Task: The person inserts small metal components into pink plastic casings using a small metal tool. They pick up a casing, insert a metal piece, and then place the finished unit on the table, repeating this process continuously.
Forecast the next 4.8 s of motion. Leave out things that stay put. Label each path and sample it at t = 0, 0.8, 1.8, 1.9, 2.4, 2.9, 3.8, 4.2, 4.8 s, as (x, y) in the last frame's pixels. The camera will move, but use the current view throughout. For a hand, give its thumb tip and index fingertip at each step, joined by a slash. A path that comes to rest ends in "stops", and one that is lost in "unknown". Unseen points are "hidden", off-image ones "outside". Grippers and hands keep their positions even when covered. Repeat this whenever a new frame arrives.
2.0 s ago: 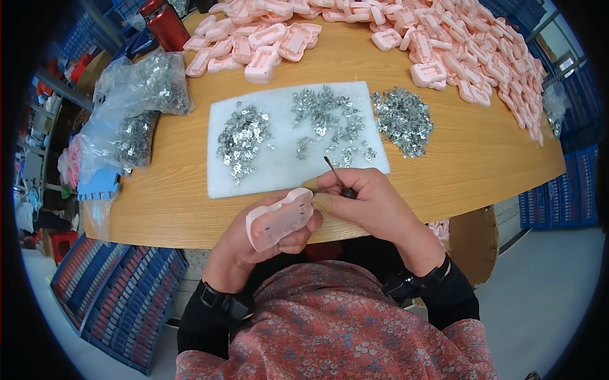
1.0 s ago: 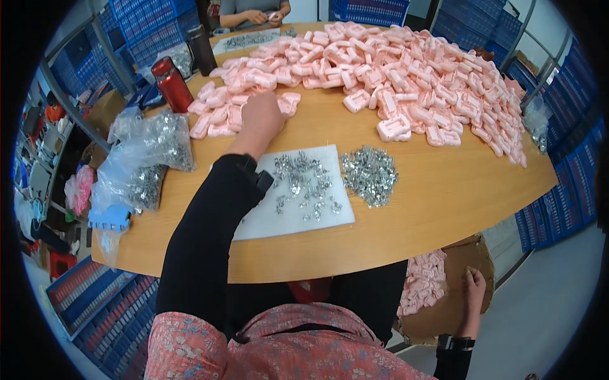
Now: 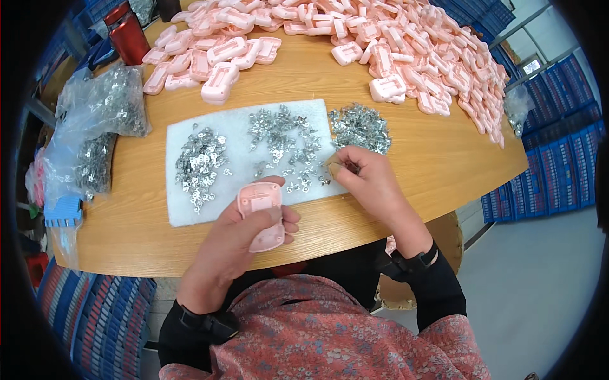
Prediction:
pink plastic casing: (262, 216) (277, 201) (296, 220) (297, 220) (293, 220) (299, 228) (282, 230) (284, 214) (248, 253)
small dark-handled screwdriver: (348, 166) (340, 194) (351, 205) (332, 200) (307, 223) (348, 197) (328, 216) (325, 208) (319, 193)
small metal contact: (325, 165) (313, 203) (318, 199) (310, 200) hidden hidden hidden hidden hidden
left hand: (277, 211)/(281, 185) (305, 205)/(297, 173) (306, 218)/(307, 180) (308, 219)/(309, 182) (302, 218)/(303, 190) (299, 223)/(305, 191) (280, 205)/(304, 197) (278, 197)/(289, 181) (261, 228)/(289, 225)
right hand: (333, 171)/(333, 166) (324, 214)/(321, 205) (326, 208)/(325, 201) (323, 211)/(324, 199) (319, 224)/(311, 205) (319, 209)/(315, 195) (309, 221)/(306, 208) (304, 261)/(300, 226) (296, 204)/(292, 184)

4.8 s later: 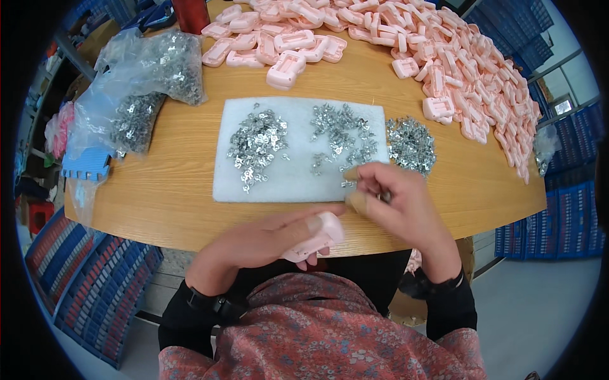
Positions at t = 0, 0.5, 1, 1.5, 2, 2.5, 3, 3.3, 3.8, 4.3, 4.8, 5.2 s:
pink plastic casing: (314, 237) (288, 227) (288, 219) (286, 221) (281, 215) (285, 214) (285, 214) (286, 214) (283, 211) (303, 212) (294, 209) (297, 209)
small dark-handled screwdriver: (378, 193) (335, 151) (346, 169) (322, 168) (349, 135) (348, 133) (336, 130) (333, 132) (406, 159) (373, 168) (408, 172) (407, 171)
left hand: (318, 217)/(338, 219) (282, 198)/(312, 201) (297, 212)/(311, 197) (295, 213)/(310, 199) (290, 209)/(302, 190) (295, 206)/(307, 189) (295, 207)/(308, 189) (297, 208)/(309, 190) (294, 203)/(304, 182) (318, 206)/(325, 182) (308, 201)/(317, 181) (307, 200)/(315, 181)
right hand: (355, 199)/(353, 180) (334, 156)/(330, 147) (348, 179)/(348, 175) (322, 179)/(325, 170) (342, 141)/(343, 131) (346, 142)/(343, 131) (337, 140)/(337, 131) (337, 142)/(335, 133) (407, 166)/(408, 161) (363, 175)/(365, 164) (397, 177)/(401, 171) (401, 177)/(403, 168)

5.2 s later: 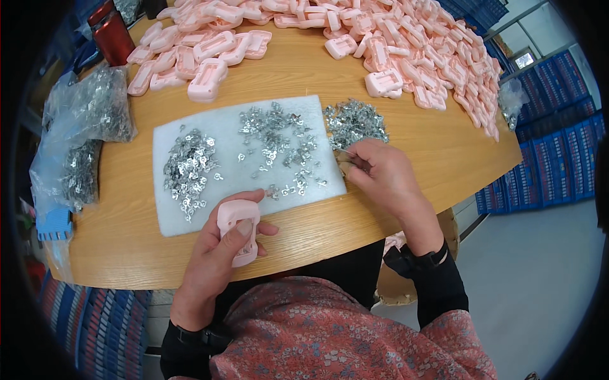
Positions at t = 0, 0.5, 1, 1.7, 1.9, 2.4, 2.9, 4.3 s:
pink plastic casing: (239, 232) (231, 224) (238, 221) (247, 234) (254, 236) (259, 237) (269, 242) (238, 246)
small dark-handled screwdriver: (356, 161) (334, 161) (284, 216) (303, 205) (283, 210) (275, 216) (300, 191) (292, 213)
small metal contact: hidden hidden (262, 221) (272, 214) (261, 217) hidden hidden hidden
left hand: (245, 221)/(254, 196) (243, 217)/(243, 186) (260, 222)/(254, 183) (225, 201)/(265, 193) (229, 204)/(270, 197) (235, 206)/(273, 201) (248, 216)/(261, 197) (234, 224)/(268, 218)
right hand: (350, 168)/(351, 158) (330, 170)/(325, 158) (281, 228)/(280, 212) (288, 223)/(283, 211) (276, 229)/(269, 210) (275, 224)/(267, 209) (275, 217)/(274, 212) (275, 230)/(265, 210)

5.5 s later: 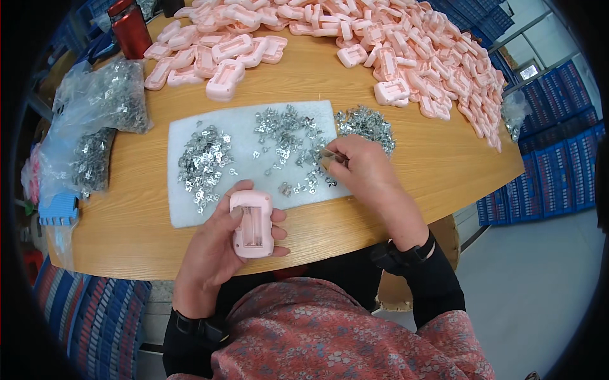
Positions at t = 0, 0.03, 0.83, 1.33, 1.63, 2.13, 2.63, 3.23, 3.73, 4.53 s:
pink plastic casing: (252, 224) (251, 224) (245, 221) (246, 222) (247, 223) (247, 224) (256, 221) (221, 235) (223, 232) (223, 229)
small dark-handled screwdriver: (338, 157) (337, 157) (342, 173) (333, 168) (327, 172) (356, 169) (330, 183) (254, 173) (250, 165) (252, 165)
small metal contact: hidden hidden hidden hidden hidden (326, 170) (304, 189) hidden hidden hidden
left hand: (237, 207)/(256, 185) (237, 207)/(257, 185) (248, 211)/(262, 185) (252, 212)/(265, 187) (252, 212)/(266, 187) (255, 219)/(267, 189) (265, 218)/(270, 186) (225, 231)/(235, 198) (227, 226)/(236, 196) (198, 207)/(229, 189)
right hand: (332, 162)/(332, 155) (330, 163)/(331, 156) (342, 182)/(340, 171) (331, 176)/(333, 169) (324, 180)/(327, 172) (340, 176)/(342, 177) (311, 195)/(312, 191) (258, 179)/(250, 169) (254, 168)/(250, 160) (244, 182)/(251, 186)

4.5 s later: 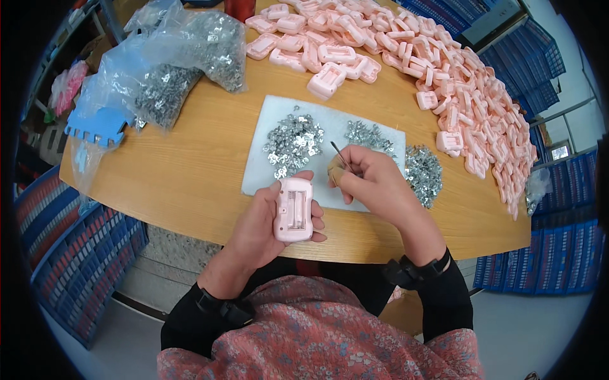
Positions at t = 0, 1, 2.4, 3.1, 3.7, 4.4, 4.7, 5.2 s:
pink plastic casing: (294, 210) (313, 220) (326, 237) (304, 227) (299, 232) (331, 242) (350, 253) (348, 256)
small dark-handled screwdriver: (345, 162) (342, 219) (370, 197) (365, 210) (365, 210) (381, 224) (396, 239) (392, 242)
small metal contact: (331, 182) (323, 211) hidden hidden hidden hidden hidden hidden
left hand: (279, 181)/(311, 176) (299, 192)/(329, 193) (328, 224)/(336, 200) (312, 207)/(335, 201) (313, 210)/(336, 203) (347, 217)/(365, 214) (364, 235)/(383, 220) (363, 238)/(382, 223)
right hand: (334, 175)/(336, 180) (336, 220)/(337, 208) (346, 216)/(340, 216) (342, 220)/(343, 211) (340, 221)/(347, 215) (364, 239)/(350, 222) (376, 254)/(366, 235) (373, 259)/(361, 241)

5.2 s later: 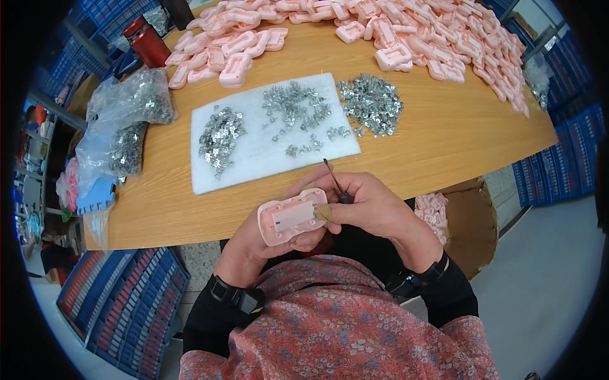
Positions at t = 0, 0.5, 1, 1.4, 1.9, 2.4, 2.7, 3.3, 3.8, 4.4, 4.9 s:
pink plastic casing: (293, 217) (312, 214) (451, 220) hidden hidden hidden hidden hidden hidden hidden hidden
pink plastic casing: (235, 69) (235, 69) (235, 69) (235, 69) (235, 59) (340, 180) (305, 217) (256, 194) (248, 187) (256, 177) (263, 180)
small dark-handled screwdriver: (338, 186) (353, 179) hidden hidden hidden hidden hidden (293, 118) (293, 125) (297, 164) (287, 170)
small metal contact: hidden hidden hidden hidden hidden hidden hidden hidden (273, 141) (275, 172) (275, 176)
left hand: (299, 193)/(328, 171) (310, 187)/(344, 195) (301, 195)/(318, 184) (233, 82)/(228, 79) (241, 67)/(221, 53) (333, 206)/(328, 163) (312, 213)/(325, 182) (251, 175)/(275, 161) (255, 176)/(265, 155) (266, 172)/(276, 149) (272, 176)/(282, 153)
right hand: (319, 212)/(302, 197) (335, 196)/(323, 192) (466, 218)/(458, 218) (473, 207)/(473, 204) (480, 191)/(479, 185) (361, 188)/(354, 169) (322, 215)/(312, 198) (292, 124)/(288, 115) (289, 143)/(287, 133) (300, 171)/(282, 162) (301, 174)/(285, 164)

